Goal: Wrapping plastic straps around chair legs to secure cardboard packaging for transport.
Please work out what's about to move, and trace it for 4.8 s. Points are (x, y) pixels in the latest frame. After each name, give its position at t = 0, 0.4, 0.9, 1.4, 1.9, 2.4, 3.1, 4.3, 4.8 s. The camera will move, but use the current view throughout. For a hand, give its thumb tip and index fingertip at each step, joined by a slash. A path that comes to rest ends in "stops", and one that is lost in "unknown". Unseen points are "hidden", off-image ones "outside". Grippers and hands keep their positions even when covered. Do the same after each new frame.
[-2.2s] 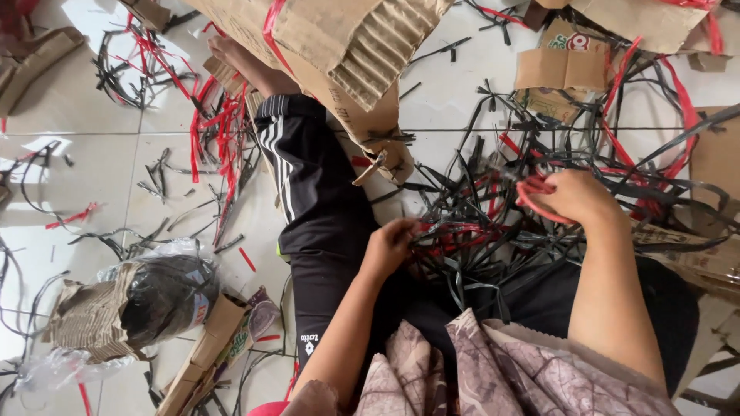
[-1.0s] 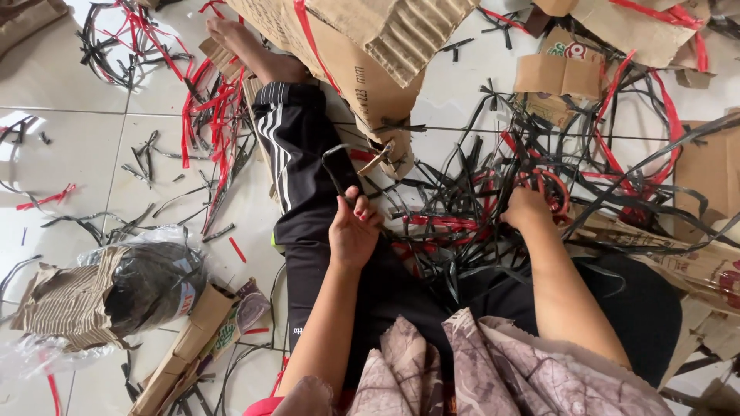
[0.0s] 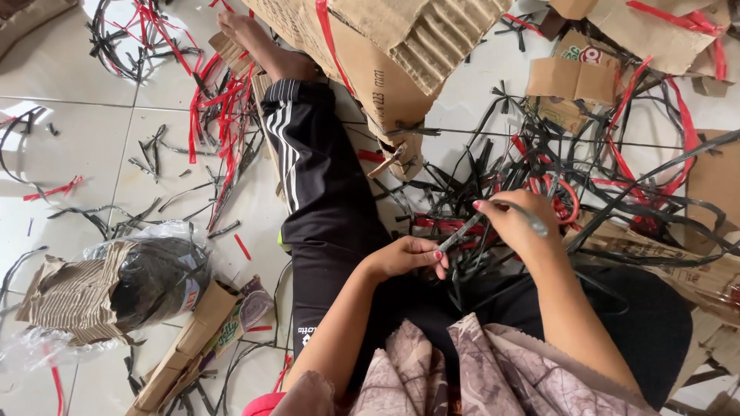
short black plastic strap: (472, 223) (448, 205) (394, 155) (392, 150) (404, 181) (404, 183) (409, 187) (413, 200) (407, 195)
left hand: (443, 251)/(447, 264) (427, 245)/(429, 255) (377, 160)/(377, 149) (365, 146)/(379, 149) (385, 171)/(393, 175) (397, 184)/(407, 188) (414, 203)/(420, 200) (420, 214)/(421, 220) (396, 189)/(393, 184)
right hand: (479, 209)/(485, 213) (476, 141)/(460, 145) (423, 125)/(417, 135) (427, 131)/(421, 135) (417, 189)/(416, 181) (416, 188)/(412, 187) (417, 183)/(417, 184) (411, 189)/(414, 190) (411, 205)/(414, 199)

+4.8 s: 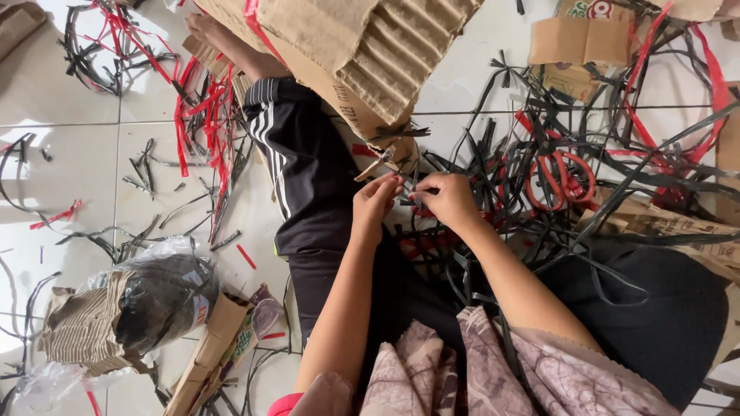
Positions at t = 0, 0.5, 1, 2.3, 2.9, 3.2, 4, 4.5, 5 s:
short black plastic strap: (408, 186) (406, 178) (410, 177) (411, 175) (418, 168) (415, 175) (411, 182) (414, 181) (413, 189)
left hand: (395, 182)/(392, 174) (405, 176)/(388, 174) (406, 179)/(399, 171) (409, 184)/(408, 186) (415, 178)/(413, 179) (400, 179)/(403, 179) (404, 191)/(409, 188) (401, 190)/(408, 191) (391, 186)/(398, 189)
right hand: (413, 196)/(415, 189) (418, 182)/(416, 182) (416, 181)/(416, 178) (419, 182)/(418, 173) (430, 164)/(422, 163) (431, 163)/(422, 149) (438, 170)/(433, 167) (437, 161)/(435, 157) (437, 158)/(436, 167)

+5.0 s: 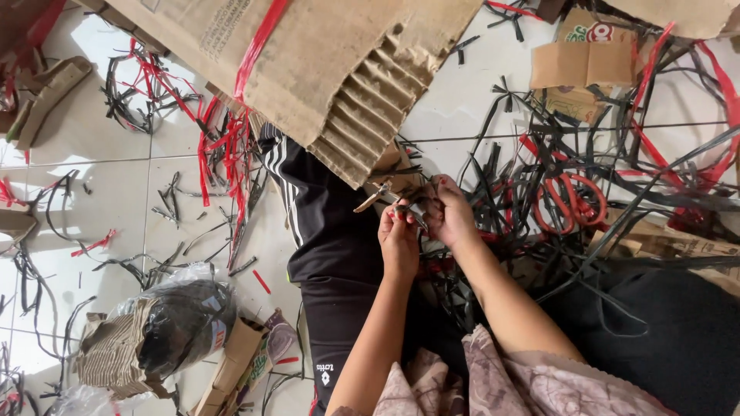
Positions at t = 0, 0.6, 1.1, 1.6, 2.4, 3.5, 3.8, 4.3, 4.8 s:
short black plastic strap: (416, 210) (412, 201) (414, 194) (416, 199) (419, 198) (423, 196) (412, 204) stops
left hand: (394, 209)/(401, 212) (401, 206)/(404, 216) (412, 207)/(401, 197) (411, 203)/(412, 200) (407, 202)/(411, 203) (399, 206)/(406, 204) (397, 222)/(402, 216) (397, 215)/(398, 199) (398, 211)/(407, 208)
right hand: (439, 179)/(437, 188) (425, 178)/(424, 196) (422, 195)/(426, 183) (420, 198)/(418, 199) (439, 178)/(442, 193) (518, 154)/(517, 167) (426, 199)/(424, 172) (436, 204)/(419, 200) (435, 219)/(426, 223)

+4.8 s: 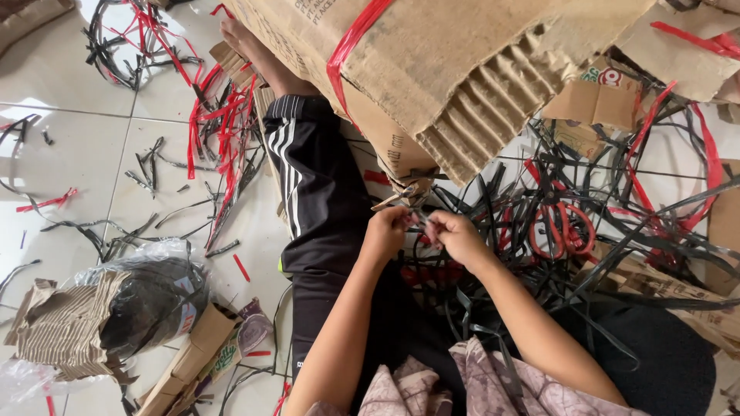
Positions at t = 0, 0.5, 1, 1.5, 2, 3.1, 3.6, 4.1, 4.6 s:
short black plastic strap: (421, 216) (421, 213) (415, 220) (423, 217) (417, 213) (421, 215) (427, 207) stops
left hand: (403, 220)/(412, 219) (411, 224)/(416, 222) (404, 217)/(407, 221) (416, 234)/(418, 224) (418, 226)/(419, 222) (416, 231)/(422, 233) (433, 221)/(427, 211) (424, 213)/(423, 208) (425, 211)/(421, 213)
right hand: (439, 232)/(431, 235) (433, 204)/(440, 220) (434, 192)/(445, 198) (433, 213)/(440, 225) (428, 218)/(428, 208) (439, 216)/(435, 217) (440, 214)/(437, 216) (439, 205)/(436, 210) (430, 203)/(435, 206)

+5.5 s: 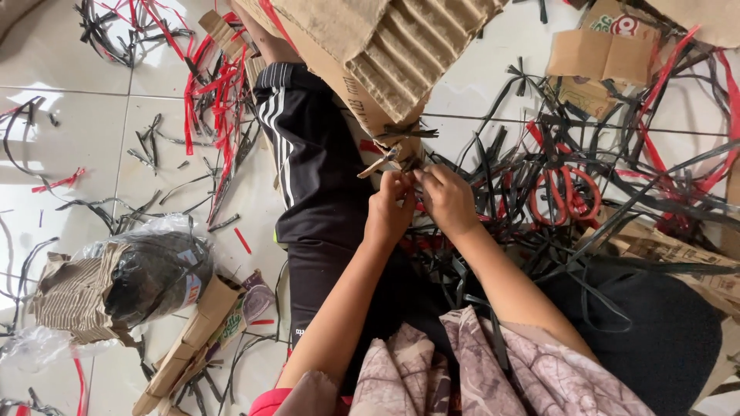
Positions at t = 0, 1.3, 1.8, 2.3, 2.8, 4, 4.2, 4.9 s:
red-handled scissors: (561, 186) (561, 186) (561, 186) (561, 186) (562, 170) (445, 224) (436, 228) (457, 223)
short black plastic strap: (413, 172) (412, 183) (411, 168) (436, 200) (419, 182) stops
left hand: (412, 189)/(404, 182) (408, 186)/(409, 185) (407, 188)/(408, 187) (416, 204)/(414, 196) (434, 228)/(435, 220) (337, 180)/(310, 168) (334, 173)/(306, 168) (333, 171)/(306, 169)
right hand: (419, 171)/(420, 172) (422, 175)/(421, 178) (437, 156)/(436, 163) (605, 182)/(601, 185) (557, 179)/(574, 172) (446, 202)/(430, 236) (436, 207)/(424, 239) (455, 202)/(448, 242)

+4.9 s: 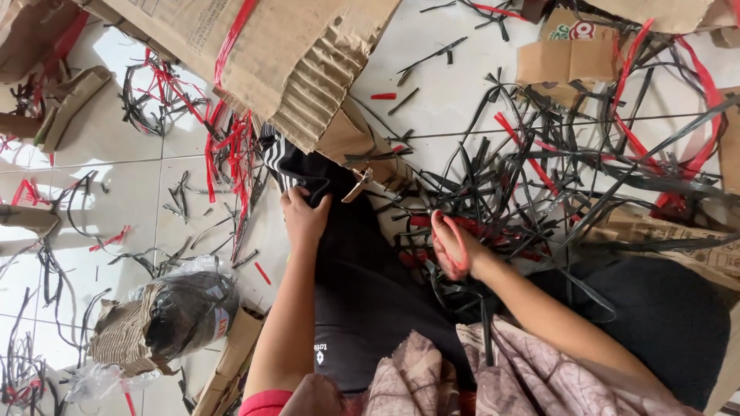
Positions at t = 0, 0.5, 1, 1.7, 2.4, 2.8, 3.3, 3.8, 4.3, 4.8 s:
red-handled scissors: (443, 231) (439, 228) (448, 220) (450, 218) (447, 216) (443, 216) (438, 216) (441, 217) (439, 217) (434, 219)
left hand: (330, 196)/(306, 197) (330, 196)/(307, 196) (330, 198)/(307, 198) (407, 209)/(388, 201) (402, 212)/(398, 208) (403, 214)/(401, 211) (404, 213)/(400, 209) (404, 213)/(398, 209) (406, 213)/(399, 209) (404, 215)/(407, 215)
right hand: (440, 212)/(440, 251) (439, 245)/(469, 241) (453, 231)/(460, 233) (450, 230)/(466, 230) (444, 233)/(460, 224) (445, 226)/(466, 225) (436, 236)/(470, 229) (440, 230)/(476, 228) (445, 230)/(475, 229) (432, 238)/(467, 231)

